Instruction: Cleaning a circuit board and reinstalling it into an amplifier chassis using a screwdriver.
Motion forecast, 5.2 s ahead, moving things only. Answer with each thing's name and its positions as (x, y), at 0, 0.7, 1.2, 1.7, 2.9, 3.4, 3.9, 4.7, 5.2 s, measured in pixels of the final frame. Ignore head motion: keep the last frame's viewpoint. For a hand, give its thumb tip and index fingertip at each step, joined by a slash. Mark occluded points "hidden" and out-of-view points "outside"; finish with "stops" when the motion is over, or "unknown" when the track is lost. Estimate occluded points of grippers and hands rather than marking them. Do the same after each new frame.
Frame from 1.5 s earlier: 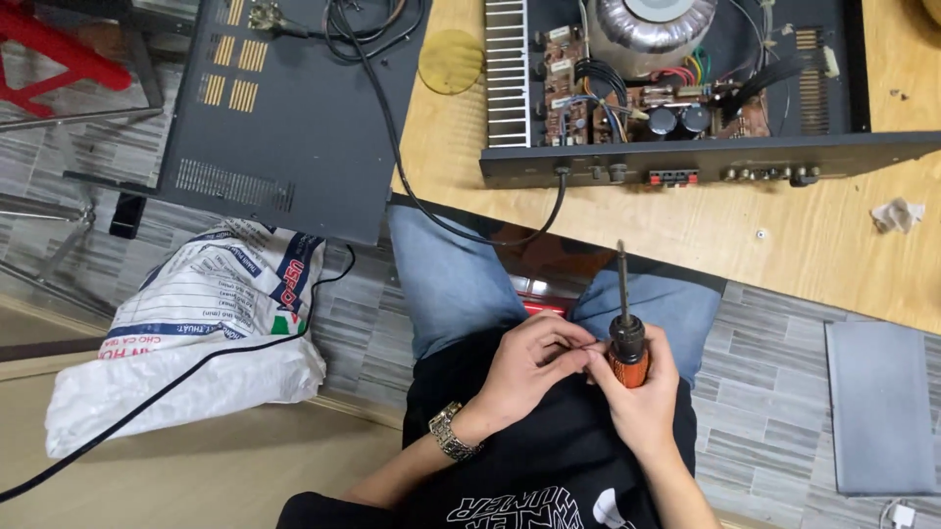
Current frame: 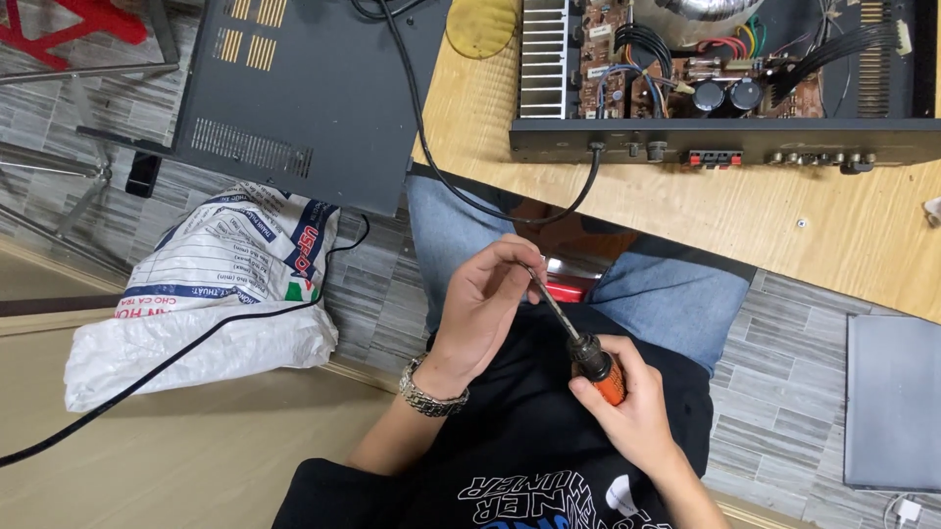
screwdriver with orange and black handle: (582, 344) (574, 340) (575, 339) (572, 345) (541, 262) stops
small metal screw: (529, 270) (527, 256) (528, 254) (530, 259) (526, 158) stops
left hand: (530, 275)/(540, 265) (521, 264)/(543, 253) (524, 258)/(543, 256) (526, 264)/(543, 262) (510, 155)/(509, 121) (513, 146)/(521, 138) (516, 143)/(523, 142) stops
right hand: (570, 384)/(582, 349) (566, 378)/(577, 340) (566, 376)/(577, 343) (579, 371)/(574, 362) (552, 280)/(531, 284) (551, 274)/(529, 280) (551, 275)/(529, 279) (533, 284)/(538, 273) (550, 274)/(527, 268)

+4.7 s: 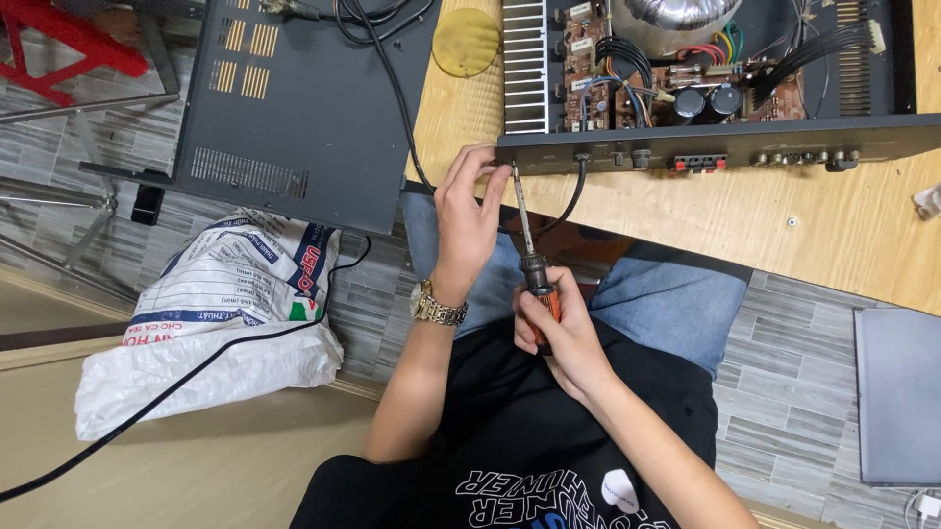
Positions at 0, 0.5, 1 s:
right hand: (524, 292)/(529, 281) (540, 281)/(518, 276) (550, 274)/(516, 283)

